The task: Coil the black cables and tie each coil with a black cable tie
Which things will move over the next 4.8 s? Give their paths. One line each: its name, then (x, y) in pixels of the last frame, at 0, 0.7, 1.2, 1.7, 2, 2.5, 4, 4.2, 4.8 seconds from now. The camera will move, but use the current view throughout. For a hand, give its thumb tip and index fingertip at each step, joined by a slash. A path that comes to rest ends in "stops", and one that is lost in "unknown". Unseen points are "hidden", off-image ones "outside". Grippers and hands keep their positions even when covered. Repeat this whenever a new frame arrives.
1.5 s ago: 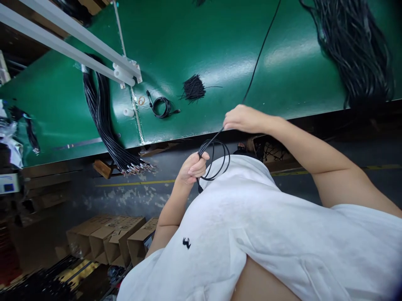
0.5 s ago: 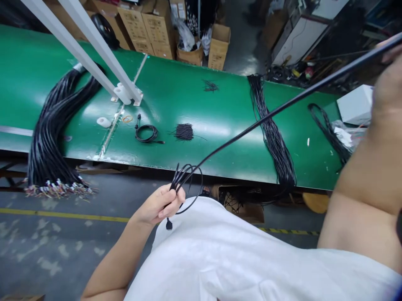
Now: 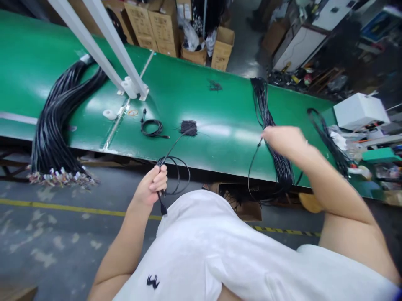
black cable with plug ends: (173, 172) (192, 192) (169, 177) (191, 189) (165, 168) (184, 185) (207, 182) (221, 172) (245, 142)
left hand: (166, 165)/(168, 170) (187, 187)/(190, 194) (174, 176)/(178, 177) (181, 189)/(187, 193) (170, 173)/(176, 168) (172, 181)/(181, 181) (219, 185)/(218, 188) (204, 177)/(206, 175) (162, 159)/(175, 166)
right hand: (250, 150)/(254, 153) (202, 176)/(203, 181) (213, 201)/(214, 204) (225, 168)/(224, 172) (218, 193)/(220, 196) (230, 166)/(228, 167) (212, 177)/(203, 169) (229, 159)/(222, 159) (211, 160)/(207, 163)

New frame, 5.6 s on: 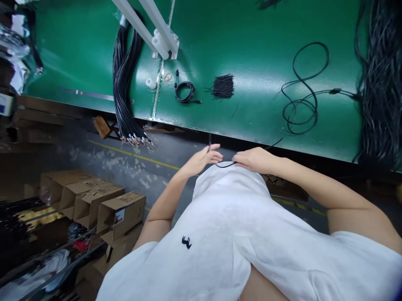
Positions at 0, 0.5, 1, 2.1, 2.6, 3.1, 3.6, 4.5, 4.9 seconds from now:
black cable with plug ends: (300, 105) (303, 109) (299, 110) (221, 158) (219, 157) (181, 142) (219, 159) (224, 158) (215, 156)
left hand: (214, 150)/(218, 149) (220, 152)/(225, 163) (179, 127)/(188, 133) (214, 147)/(221, 159) (216, 152)/(216, 164) (160, 132)/(168, 134) (217, 157)/(219, 167) (221, 160)/(227, 167) (203, 149)/(213, 149)
right hand: (237, 161)/(237, 161) (231, 144)/(229, 147) (245, 143)/(245, 146) (230, 147)/(227, 150) (224, 151)/(219, 146) (257, 142)/(257, 148) (226, 150)/(228, 153) (233, 157)/(236, 163) (255, 143)/(253, 151)

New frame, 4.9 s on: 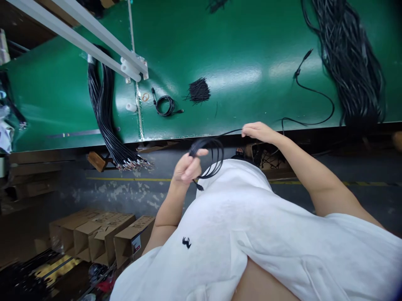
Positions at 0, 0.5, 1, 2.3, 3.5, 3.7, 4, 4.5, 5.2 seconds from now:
black cable with plug ends: (209, 157) (209, 153) (218, 158) (188, 150) (212, 144) (208, 148) (206, 147) (200, 149) (191, 151)
left hand: (194, 154)/(204, 152) (217, 159)/(221, 156) (218, 166)/(226, 171) (193, 151)/(199, 149) (187, 141)/(191, 152) (187, 140)/(194, 151) (188, 140)/(195, 153) (187, 143)/(192, 152) (167, 147)/(170, 154)
right hand: (243, 135)/(244, 142) (224, 166)/(228, 168) (233, 148)/(237, 153) (245, 156)/(249, 156) (234, 122)/(217, 133) (215, 133)/(213, 138) (208, 134)/(214, 135) (200, 135)/(200, 137) (189, 158)/(190, 148)

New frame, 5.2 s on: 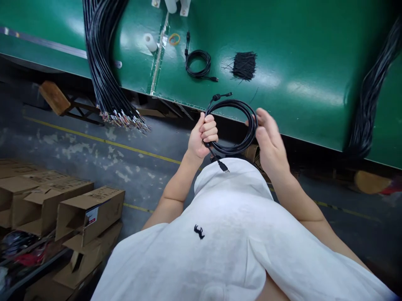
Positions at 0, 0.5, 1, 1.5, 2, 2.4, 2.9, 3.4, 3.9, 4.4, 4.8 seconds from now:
black cable with plug ends: (231, 127) (231, 144) (249, 129) (265, 121) (268, 121) (268, 119) (269, 114) (268, 117) (271, 116) (276, 114) (283, 108)
left hand: (202, 112)/(204, 122) (208, 143)/(206, 156) (242, 139)/(231, 155) (252, 130)/(241, 149) (257, 125)/(245, 147) (255, 122)/(243, 146) (262, 122)/(252, 141) (261, 119)/(249, 140) (265, 117)/(251, 139) (274, 111)/(262, 133) (276, 108)/(261, 132)

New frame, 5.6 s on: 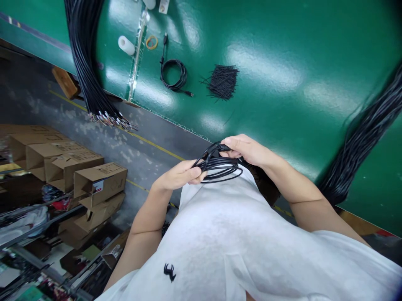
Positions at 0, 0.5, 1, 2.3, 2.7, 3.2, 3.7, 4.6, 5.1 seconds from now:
black cable with plug ends: (219, 164) (220, 162) (203, 155) (202, 126) (198, 133) (206, 130) (214, 130) (217, 128) (216, 116)
left hand: (202, 168)/(195, 180) (204, 166)/(195, 177) (187, 158)/(183, 171) (197, 138)/(201, 125) (207, 144)/(211, 146) (217, 134)/(211, 139) (214, 123)/(223, 108) (221, 105)/(219, 102) (222, 110)/(221, 105)
right hand: (223, 138)/(228, 157) (228, 135)/(228, 147) (231, 122)/(231, 120) (202, 137)/(203, 136) (207, 146)/(209, 145) (212, 139)/(216, 136) (217, 115)/(221, 117) (224, 106)/(225, 106) (224, 110)/(225, 110)

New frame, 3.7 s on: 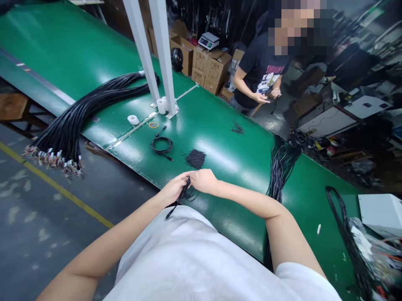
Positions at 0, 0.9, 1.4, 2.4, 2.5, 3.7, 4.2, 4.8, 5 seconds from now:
black cable with plug ends: (187, 191) (188, 190) (189, 180) (200, 193) (198, 196) (184, 181) (181, 175) stops
left hand: (189, 185)/(197, 175) (194, 173)/(193, 171) (195, 176)/(194, 173) (190, 211)/(188, 214) (188, 211)/(188, 216) (189, 198)/(187, 195) (188, 194)/(187, 189) (191, 197)/(190, 190) (191, 199)/(188, 193)
right hand: (192, 179)/(194, 181) (197, 174)/(197, 174) (197, 176)/(196, 177) (207, 177)/(205, 186) (204, 176)/(203, 186) (201, 208)/(190, 210) (212, 185)/(204, 186) (191, 197)/(192, 205) (191, 200)/(189, 199)

